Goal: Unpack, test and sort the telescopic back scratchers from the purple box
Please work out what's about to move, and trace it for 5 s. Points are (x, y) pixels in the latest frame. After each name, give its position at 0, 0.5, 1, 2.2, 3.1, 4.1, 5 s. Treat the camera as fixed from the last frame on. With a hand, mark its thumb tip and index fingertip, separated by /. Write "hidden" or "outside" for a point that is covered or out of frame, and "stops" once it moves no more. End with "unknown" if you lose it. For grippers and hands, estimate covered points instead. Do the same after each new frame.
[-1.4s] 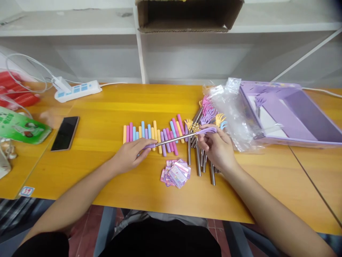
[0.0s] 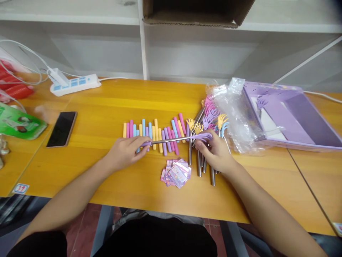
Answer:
purple-claw telescopic back scratcher: (179, 139) (169, 149) (163, 154) (164, 141) (175, 98) (191, 94) (176, 109)
purple handle grip: (144, 144) (148, 151) (153, 155) (145, 140) (118, 97) (113, 92) (148, 109)
left hand: (147, 147)/(150, 142) (150, 152)/(153, 149) (156, 157)/(153, 155) (143, 141)/(151, 138) (120, 96)/(122, 98) (116, 94)/(119, 93) (149, 113)/(150, 110)
right hand: (195, 142)/(198, 140) (185, 153)/(186, 148) (178, 157)/(177, 153) (194, 142)/(186, 140) (234, 99)/(233, 99) (269, 98)/(265, 96) (208, 109)/(202, 109)

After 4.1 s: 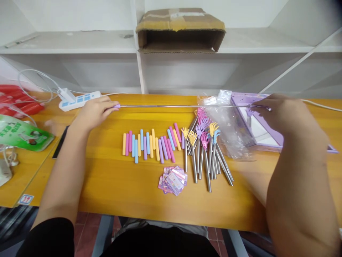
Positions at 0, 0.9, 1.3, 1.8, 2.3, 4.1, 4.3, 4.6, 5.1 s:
purple-claw telescopic back scratcher: (183, 106) (170, 120) (166, 135) (163, 135) (163, 124) (178, 117) (174, 116) (163, 126) (162, 139)
purple handle grip: (115, 107) (145, 121) (157, 135) (154, 135) (141, 124) (117, 115) (130, 118) (143, 128) (155, 139)
left hand: (117, 109)/(120, 108) (145, 124)/(147, 121) (155, 135)/(156, 132) (150, 135)/(147, 138) (137, 124)/(134, 131) (115, 114)/(111, 122) (127, 118)/(125, 125) (140, 128)/(139, 135) (153, 138)/(148, 142)
right hand: (253, 108)/(250, 106) (197, 120)/(193, 120) (184, 133)/(179, 134) (175, 137)/(174, 136) (187, 125)/(187, 125) unknown

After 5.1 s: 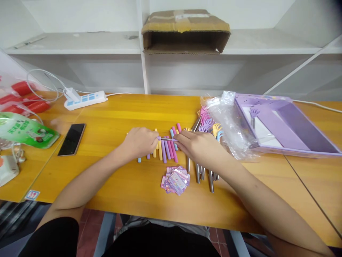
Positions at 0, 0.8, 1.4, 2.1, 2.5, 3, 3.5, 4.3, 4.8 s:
purple-claw telescopic back scratcher: (165, 138) (166, 134) (180, 107) (183, 105) (194, 103) (181, 117) (166, 146) (162, 140) (161, 138)
purple handle grip: (159, 138) (156, 134) (124, 109) (114, 109) (116, 110) (143, 121) (148, 128) (156, 140) (156, 139)
left hand: (156, 137)/(152, 141) (154, 133)/(150, 138) (122, 110)/(117, 117) (112, 110)/(109, 115) (114, 111)/(112, 116) (139, 122)/(137, 129) (153, 143)/(150, 147) (153, 139)/(149, 143) (153, 141)/(152, 142)
right hand: (178, 141)/(179, 142) (180, 135)/(181, 135) (241, 105)/(238, 104) (262, 105)/(253, 105) (272, 103)/(277, 101) (228, 115)/(226, 115) (185, 142)/(180, 142) (215, 119)/(222, 120) (241, 120)/(242, 120)

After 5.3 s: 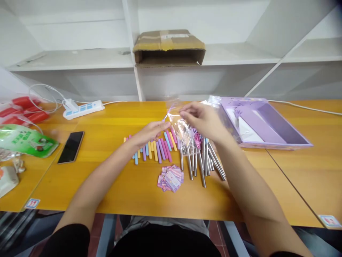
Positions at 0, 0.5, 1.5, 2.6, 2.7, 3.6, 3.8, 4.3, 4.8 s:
purple-claw telescopic back scratcher: (163, 121) (166, 112) (171, 124) (145, 107) (142, 107) (147, 107) (151, 107) (155, 111) (155, 109)
purple handle grip: (155, 135) (162, 127) hidden (160, 117) (156, 118) (155, 118) (160, 120) (163, 123) (163, 123)
clear plastic sleeve bag: (179, 123) (170, 105) (136, 105) (139, 105) (135, 101) (144, 103) (146, 100) (151, 105) (151, 104)
left hand: (170, 122)/(171, 131) (177, 133)/(175, 137) (131, 95)/(129, 100) (152, 107)/(151, 110) (161, 115)/(160, 117) (164, 119)/(161, 120) (169, 124)/(167, 126) (171, 135)/(170, 129) (171, 132)/(168, 129)
right hand: (178, 113)/(180, 114) (166, 119)/(165, 120) (172, 125)/(180, 136) (168, 127)/(170, 130) (165, 128)/(172, 129) (171, 135)/(171, 134) (169, 128)/(172, 128) (167, 128)/(174, 130) (167, 127)/(173, 124)

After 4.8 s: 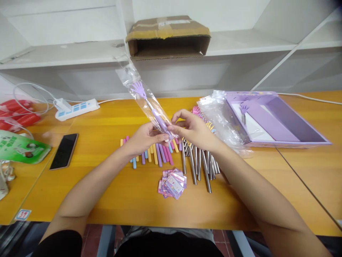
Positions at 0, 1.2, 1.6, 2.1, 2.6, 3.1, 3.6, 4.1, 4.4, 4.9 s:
purple-claw telescopic back scratcher: (152, 109) (147, 187) (160, 208) (161, 221) (159, 226) (160, 225) stops
purple handle grip: (162, 125) (154, 203) (165, 230) (161, 243) (156, 251) (158, 245) (160, 245) (159, 244) stops
clear plastic sleeve bag: (148, 103) (145, 182) (161, 208) (162, 219) (161, 224) (162, 221) (164, 218) stops
small pink-purple label card: (175, 183) hidden (173, 183) (178, 171) (174, 167) (168, 169) (164, 167) (163, 172) (164, 175) (165, 178)
left hand: (172, 136)/(168, 131) (145, 147)/(140, 147) (161, 169)/(157, 163) (165, 173)/(163, 173) (168, 181)/(163, 171) (167, 182)/(163, 169) (161, 172)/(162, 160) (162, 176)/(163, 164) (162, 171)/(161, 164) (162, 181)/(166, 175)
right hand: (167, 129)/(173, 125) (161, 223)/(168, 212) (172, 193)/(177, 174) (175, 179)/(173, 172) (171, 169)/(170, 165) (166, 174)/(168, 169) (169, 173)/(159, 160) (168, 169)/(171, 171) stops

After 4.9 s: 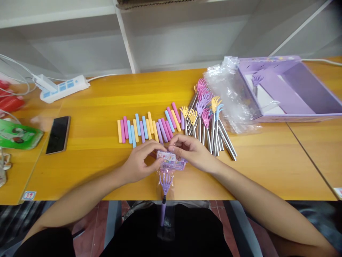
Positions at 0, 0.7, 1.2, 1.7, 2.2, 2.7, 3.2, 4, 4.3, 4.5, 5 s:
purple-claw telescopic back scratcher: (164, 198) (165, 199) (166, 199) (166, 200) (169, 178) (313, 38) hidden hidden hidden hidden hidden
purple handle grip: (163, 215) (163, 215) (163, 214) (163, 215) (179, 198) (290, 76) hidden hidden hidden hidden hidden
clear plastic sleeve bag: (166, 194) (166, 195) (167, 195) (167, 196) (167, 174) (322, 20) (258, 89) hidden hidden hidden hidden
small pink-purple label card: (166, 157) (167, 160) (167, 159) (167, 162) (145, 135) outside hidden hidden hidden hidden hidden
yellow handle grip: (119, 131) (119, 131) (119, 131) (119, 131) (119, 131) (119, 131) (119, 131) (119, 131) (118, 131) (116, 124) (137, 131)
yellow-claw telescopic back scratcher: (194, 131) (194, 131) (194, 131) (194, 131) (194, 131) (194, 131) (194, 131) (194, 131) (194, 131) (194, 131) (198, 140)
left hand: (163, 160)/(167, 154) (164, 165)/(165, 148) (168, 167)/(164, 162) (167, 172)/(165, 155) (158, 156)/(156, 150) (153, 149)/(159, 147) (156, 155)/(160, 153) (123, 120)/(123, 118) (119, 123)/(115, 126) (117, 124)/(114, 127) (134, 134)/(135, 133)
right hand: (168, 149)/(171, 150) (171, 148)/(171, 156) (165, 167)/(174, 160) (167, 170)/(176, 158) (171, 196)/(169, 179) (292, 49)/(294, 44) (249, 89)/(252, 89) (227, 105)/(226, 111) (208, 112)/(212, 119) (189, 125)/(199, 130) (195, 125)/(197, 129)

